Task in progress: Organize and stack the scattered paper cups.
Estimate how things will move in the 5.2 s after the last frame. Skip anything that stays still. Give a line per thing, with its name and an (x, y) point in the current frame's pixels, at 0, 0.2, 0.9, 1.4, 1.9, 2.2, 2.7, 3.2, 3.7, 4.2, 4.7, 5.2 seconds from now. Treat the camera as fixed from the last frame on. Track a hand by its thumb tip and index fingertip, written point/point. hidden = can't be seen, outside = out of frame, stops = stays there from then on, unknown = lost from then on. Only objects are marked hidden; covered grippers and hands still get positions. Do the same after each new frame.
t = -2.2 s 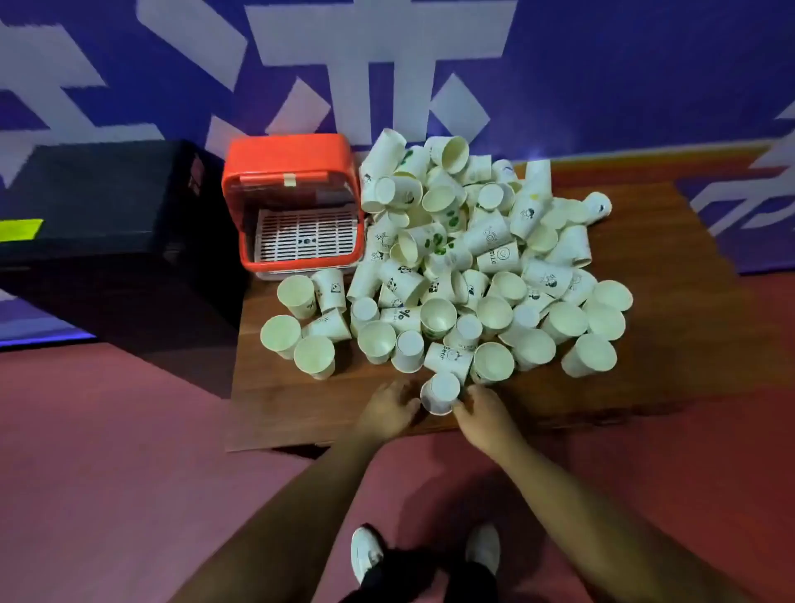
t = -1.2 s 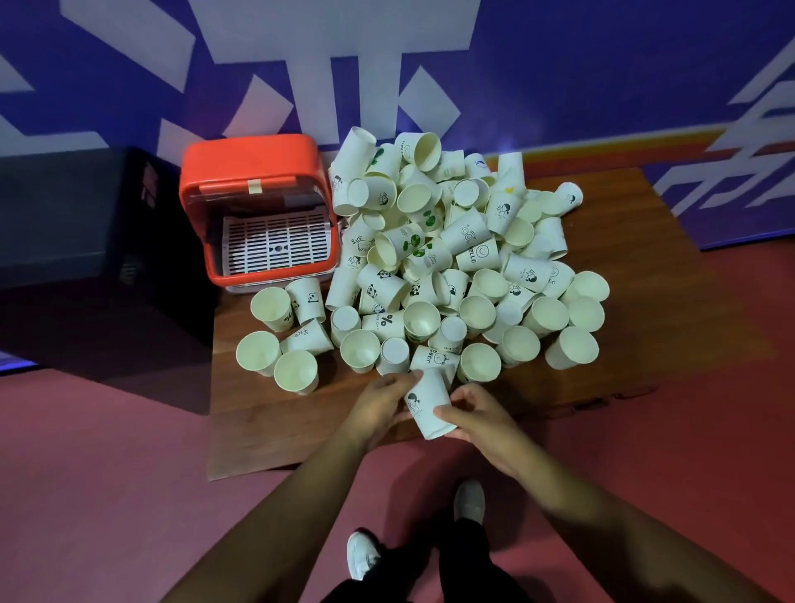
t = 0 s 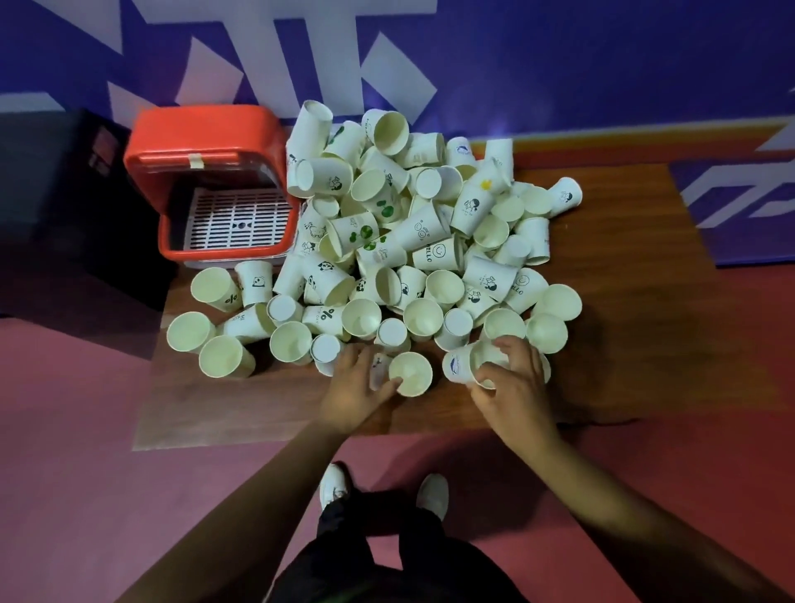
white paper cup with blue print: (475, 363) (431, 357) (400, 378) (401, 378) hidden hidden hidden hidden hidden hidden hidden hidden
white paper cup: (225, 358) (225, 358) (229, 357) (278, 338) (411, 376) (423, 379) (432, 373) hidden hidden hidden hidden hidden
white paper cup: (542, 368) (542, 368) (542, 368) (542, 368) (521, 367) (529, 371) (465, 354) (429, 380) (431, 381) hidden hidden hidden
white paper cup: (422, 318) (422, 318) (422, 318) (422, 318) (422, 318) (422, 318) (422, 318) (423, 321) (423, 299) (420, 346) (434, 376) (432, 377)
white paper cup: (455, 327) (455, 327) (455, 327) (455, 327) (455, 327) (455, 327) (455, 327) (455, 327) (455, 327) (453, 328) (485, 329) (437, 341)
left hand: (399, 379)/(383, 352) (339, 364)/(332, 348) (248, 374)/(233, 371) (302, 358)/(277, 325) (417, 411)/(416, 349) (422, 416)/(424, 357) (410, 327)/(410, 306) (402, 342)/(404, 339) (407, 302)/(408, 303) (405, 359)/(403, 356) (430, 402)/(427, 354) (437, 342)/(430, 311)
right hand: (474, 387)/(483, 388) (429, 382)/(439, 384) (381, 403)/(412, 351) (413, 362)/(441, 337) (498, 381)/(528, 363) (513, 386)/(519, 388) (454, 373)/(491, 324) (416, 415)/(440, 359) (458, 348)/(476, 327) (468, 348)/(466, 344) (500, 343)/(511, 345) (474, 344)/(465, 349)

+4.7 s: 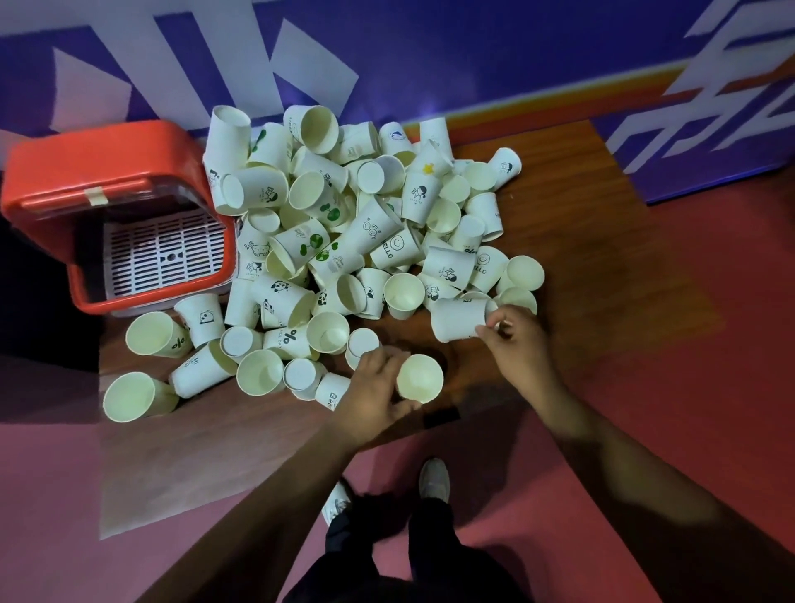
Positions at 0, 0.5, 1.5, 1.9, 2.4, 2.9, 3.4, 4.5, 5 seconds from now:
white paper cup stack: (420, 379) (420, 379) (420, 379) (420, 379) (420, 379) (420, 379) (420, 379) (420, 379) (437, 364)
white paper cup: (460, 318) (418, 345) (421, 376) (432, 378) hidden hidden hidden hidden hidden
white paper cup: (476, 311) (476, 311) (480, 320) (473, 334) (428, 379) (427, 381) hidden hidden hidden
white paper cup with smiley print: (363, 346) (363, 346) (363, 346) (363, 346) (370, 353) (372, 324) (427, 335) (429, 384) hidden
white paper cup: (328, 332) (328, 332) (328, 332) (328, 332) (328, 332) (328, 332) (329, 327) (408, 349) (437, 361)
white paper cup: (517, 302) (517, 302) (517, 302) (517, 302) (517, 302) (517, 302) (517, 302) (503, 301) (494, 310)
left hand: (422, 405)/(407, 356) (419, 347)/(404, 316) (431, 405)/(440, 352) (413, 389)/(403, 341) (361, 375)/(374, 336) (365, 334)/(350, 303) (355, 332)/(334, 304) (418, 376)/(408, 318) (442, 390)/(437, 337)
right hand: (478, 330)/(489, 330) (455, 339)/(447, 345) (484, 342)/(484, 341) (476, 345)/(480, 344) (424, 413)/(432, 352) (426, 351)/(445, 322) (427, 337)/(437, 304) (482, 336)/(499, 318) (502, 333)/(502, 330)

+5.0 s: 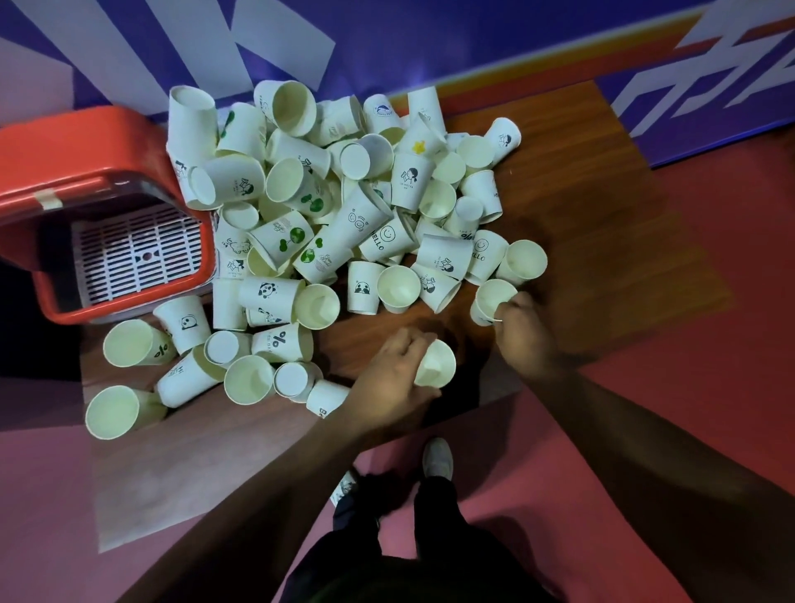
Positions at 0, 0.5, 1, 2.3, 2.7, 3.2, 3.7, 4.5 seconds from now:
white paper cup stack: (434, 367) (392, 329) (392, 329) (392, 329) (397, 348) (403, 357) stops
white paper cup: (434, 364) (415, 329) hidden hidden hidden hidden hidden hidden
white paper cup: (493, 301) (444, 300) (405, 316) hidden hidden hidden hidden hidden
white paper cup: (316, 306) (325, 301) (324, 301) (390, 332) (400, 348) (398, 349) hidden hidden
white paper cup: (399, 287) (399, 287) (399, 287) (399, 287) (401, 293) (408, 292) (405, 352) (405, 351)
white paper cup with bear print: (328, 399) (328, 399) (328, 399) (328, 399) (328, 399) (328, 399) (328, 399) (343, 423)
left hand: (440, 393)/(433, 336) (356, 318)/(327, 277) (319, 333)/(318, 329) (400, 368)/(396, 304) (410, 384)/(407, 318) (309, 346)/(292, 312) (287, 367)/(298, 342) (338, 432)/(352, 400)
right hand: (503, 325)/(503, 322) (445, 323)/(453, 328) (399, 347)/(400, 304) (430, 317)/(426, 283) (417, 310)/(414, 299) (414, 313)/(420, 317) (401, 393)/(404, 323) (425, 388)/(451, 337)

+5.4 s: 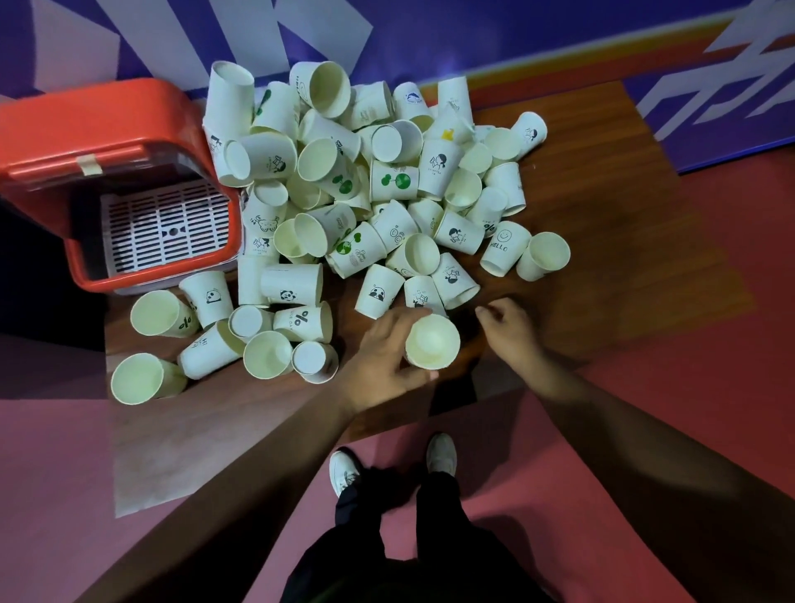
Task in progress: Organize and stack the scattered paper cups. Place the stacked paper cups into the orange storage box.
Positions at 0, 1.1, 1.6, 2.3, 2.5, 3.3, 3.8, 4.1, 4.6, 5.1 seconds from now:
white paper cup stack: (431, 344) (435, 321) (433, 320) (209, 326) (94, 300) (92, 230) (95, 214) (88, 211) (82, 204) (78, 206)
white paper cup with cartoon print: (455, 281) (480, 278) (440, 298) hidden hidden hidden hidden hidden hidden hidden
left hand: (435, 373)/(427, 310) (448, 351)/(434, 294) (444, 352)/(429, 290) (208, 340)/(187, 285) (85, 327)/(74, 277) (84, 259)/(78, 224) (79, 227)/(74, 206) (72, 224)/(67, 205) (76, 224)/(65, 200) (81, 227)/(83, 210)
right hand: (478, 310)/(485, 311) (499, 278)/(510, 285) (434, 324)/(439, 254) (204, 292)/(194, 274) (98, 311)/(89, 261) (80, 254)/(104, 208) (114, 231)/(121, 207) (105, 230)/(115, 207) (100, 224)/(108, 209) (87, 210)/(108, 208)

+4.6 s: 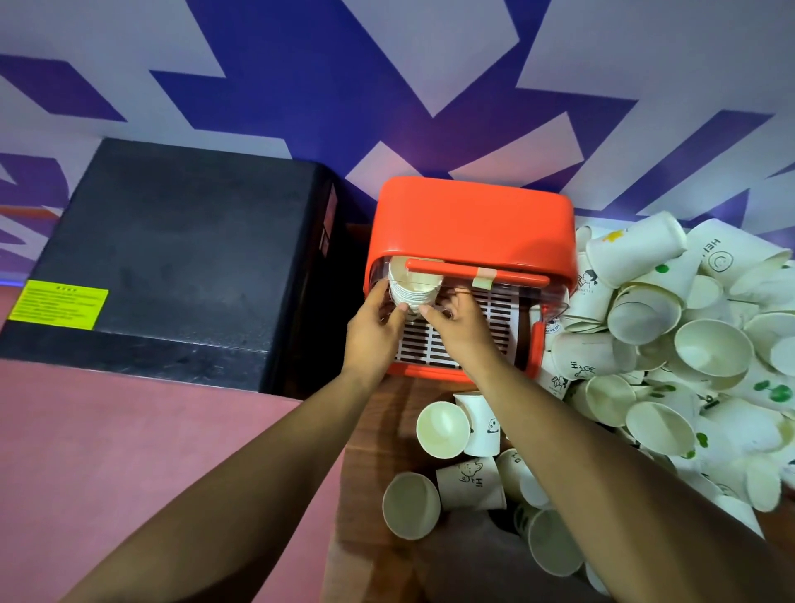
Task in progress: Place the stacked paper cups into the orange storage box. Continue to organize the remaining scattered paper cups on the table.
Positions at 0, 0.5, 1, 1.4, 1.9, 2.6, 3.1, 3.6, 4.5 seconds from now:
white paper cup: (411, 505) (411, 505) (411, 505) (412, 503) (447, 534) (476, 547) stops
white paper cup: (443, 429) (443, 429) (443, 429) (433, 427) (490, 525) (488, 576) (488, 579) (488, 579) hidden
white paper cup with black doodle: (481, 424) (481, 424) (481, 424) (481, 424) (481, 424) (481, 424) (486, 421) (474, 425) (472, 557)
white paper cup with green print: (553, 541) (553, 541) (553, 541) (553, 541) (553, 541) (553, 541) (557, 539) (602, 544) outside
left hand: (405, 305)/(404, 276) (399, 303)/(400, 281) (402, 435)/(406, 424) (408, 559)/(414, 463) (446, 577)/(447, 502) (436, 492)/(450, 469) (508, 433)/(457, 394) (494, 442)/(464, 394) outside/(481, 524)
right hand: (419, 307)/(429, 292) (414, 289)/(420, 285) (454, 435)/(456, 391) (439, 456)/(436, 398) (492, 566)/(509, 484) outside/(519, 527) outside/(560, 565) (603, 588)/(606, 590) outside/(540, 552)

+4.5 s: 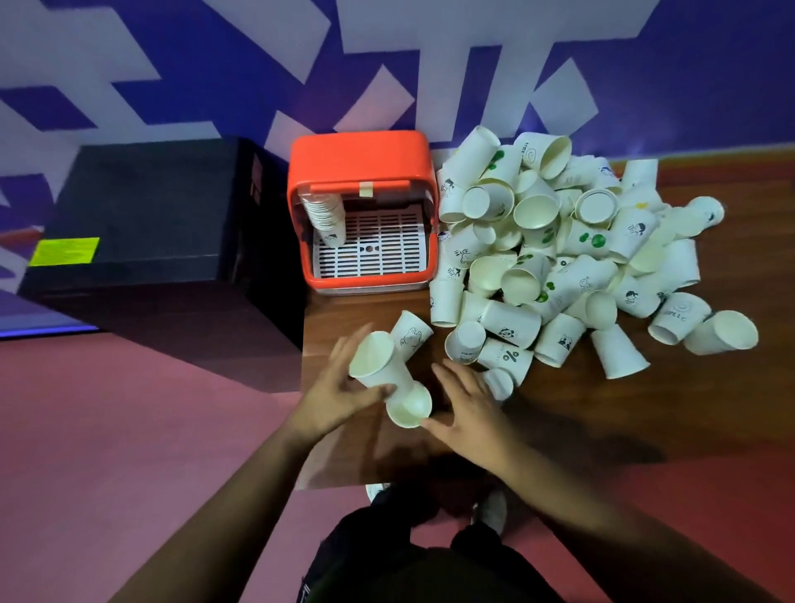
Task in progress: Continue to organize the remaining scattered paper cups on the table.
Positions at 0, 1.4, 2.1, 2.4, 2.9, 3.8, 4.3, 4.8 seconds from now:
white paper cup with black doodle: (380, 363) (418, 405) hidden hidden hidden hidden hidden hidden
white paper cup with Hi print: (409, 336) (382, 313) (408, 381) (424, 400) hidden hidden hidden hidden
white paper cup with blue whale: (497, 384) (502, 378) (510, 362) (490, 372) (440, 382) (419, 398) (422, 394) hidden
white paper cup with bear print: (466, 342) (466, 342) (466, 342) (466, 342) (466, 342) (460, 337) (462, 344) (414, 391)
left hand: (390, 390)/(375, 330) (388, 322)/(378, 289) (416, 403)/(409, 351) (434, 435)/(418, 370) (435, 393)/(424, 342) (439, 428)/(425, 370) (446, 356)/(438, 314) (423, 412)/(421, 362)
right hand: (422, 424)/(436, 366) (516, 376)/(518, 375) (531, 359)/(523, 356) (511, 365)/(502, 361) (460, 368)/(444, 375) (463, 331)/(477, 305) (487, 333)/(480, 339) (493, 392)/(505, 369)

